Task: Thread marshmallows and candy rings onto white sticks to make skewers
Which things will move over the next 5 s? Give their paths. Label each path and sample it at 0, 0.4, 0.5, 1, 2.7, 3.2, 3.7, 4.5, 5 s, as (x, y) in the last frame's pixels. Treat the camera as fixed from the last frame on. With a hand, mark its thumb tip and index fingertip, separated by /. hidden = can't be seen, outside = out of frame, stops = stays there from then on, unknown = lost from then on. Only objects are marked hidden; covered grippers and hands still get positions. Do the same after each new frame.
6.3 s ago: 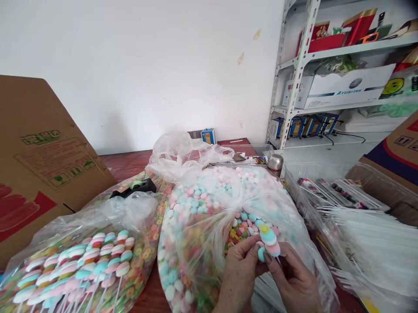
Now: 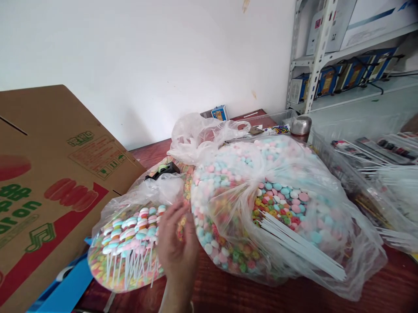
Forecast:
white skewer stick: hidden hidden hidden hidden (289, 218) (299, 207) (307, 198) (297, 199) (291, 195)
left hand: (190, 218)/(190, 209) (275, 244)/(283, 236) (276, 244)/(284, 238) (269, 235)/(276, 231) unknown

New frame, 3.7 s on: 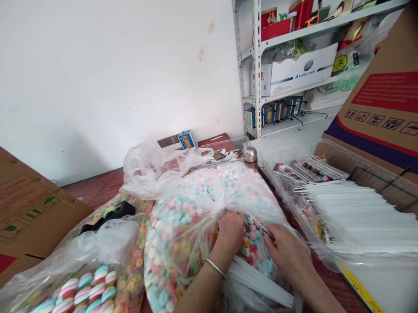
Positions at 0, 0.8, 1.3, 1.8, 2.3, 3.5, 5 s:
white skewer stick: (263, 228) (249, 236) (246, 230) (242, 250) (241, 253) (254, 231) (246, 242)
pink and blue marshmallow: hidden (236, 246) (230, 241) (225, 234) (229, 237) (253, 229) (242, 235)
left hand: (240, 222)/(245, 217) (224, 233)/(237, 233) (236, 243)/(234, 231) (229, 237)/(227, 227) (232, 241)/(231, 232) (224, 232)/(226, 234) (236, 233)/(236, 229)
right hand: (267, 234)/(263, 234) (240, 245)/(243, 252) (245, 243)/(241, 239) (254, 271)/(244, 264) (250, 270)/(243, 277) (255, 242)/(249, 244) (252, 250)/(247, 259)

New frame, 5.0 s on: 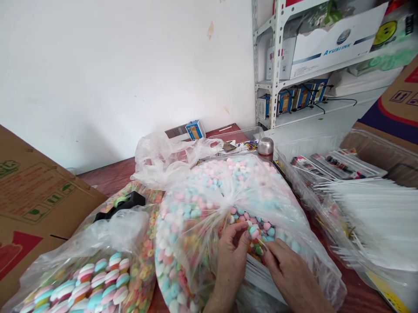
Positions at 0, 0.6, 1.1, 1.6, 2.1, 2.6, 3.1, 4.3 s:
white skewer stick: (260, 240) (258, 219) (263, 217) (263, 226) (260, 245) (258, 249) (258, 252) (256, 249)
pink and blue marshmallow: (255, 232) (256, 216) (261, 215) (262, 225) (264, 249) (262, 254) (262, 258) (256, 249)
blue and white marshmallow: hidden hidden hidden (253, 236) (239, 226) (241, 227) (241, 227) (245, 228)
left hand: (250, 231)/(250, 226) (243, 221)/(247, 212) (250, 228)/(258, 224) (258, 241)/(251, 232) (241, 227)/(238, 221) (243, 229)/(239, 221) (244, 230)/(240, 221) (246, 233)/(245, 225)
right hand: (267, 249)/(261, 257) (259, 224)/(256, 229) (265, 220)/(260, 222) (257, 231)/(249, 224) (272, 263)/(263, 263) (268, 267)/(264, 277) (263, 265)/(263, 286) (255, 253)/(249, 267)

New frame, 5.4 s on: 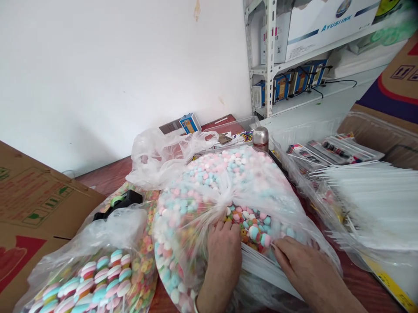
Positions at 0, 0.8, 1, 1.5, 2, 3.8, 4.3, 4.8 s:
white skewer stick: (263, 238) (250, 234) (252, 232) (252, 227) (243, 226) (235, 251) (244, 198) (250, 228)
pink and blue marshmallow: (265, 240) (252, 234) (254, 233) (255, 228) (245, 227) hidden (249, 205) (253, 232)
blue and white marshmallow: (255, 233) (245, 232) (244, 229) (245, 224) (236, 224) (238, 253) (241, 196) (245, 222)
left hand: (235, 232)/(239, 236) (231, 229)/(236, 233) (228, 225)/(232, 221) (227, 223)/(230, 220) (223, 222)/(226, 217) (226, 235)/(243, 247) (241, 211)/(248, 212) (243, 231)/(243, 228)
right hand: (276, 247)/(273, 253) (266, 239)/(258, 244) (263, 236)/(263, 247) (266, 235)/(262, 241) (255, 229)/(253, 237) (244, 265)/(236, 264) (251, 209)/(241, 203) (252, 242)/(250, 239)

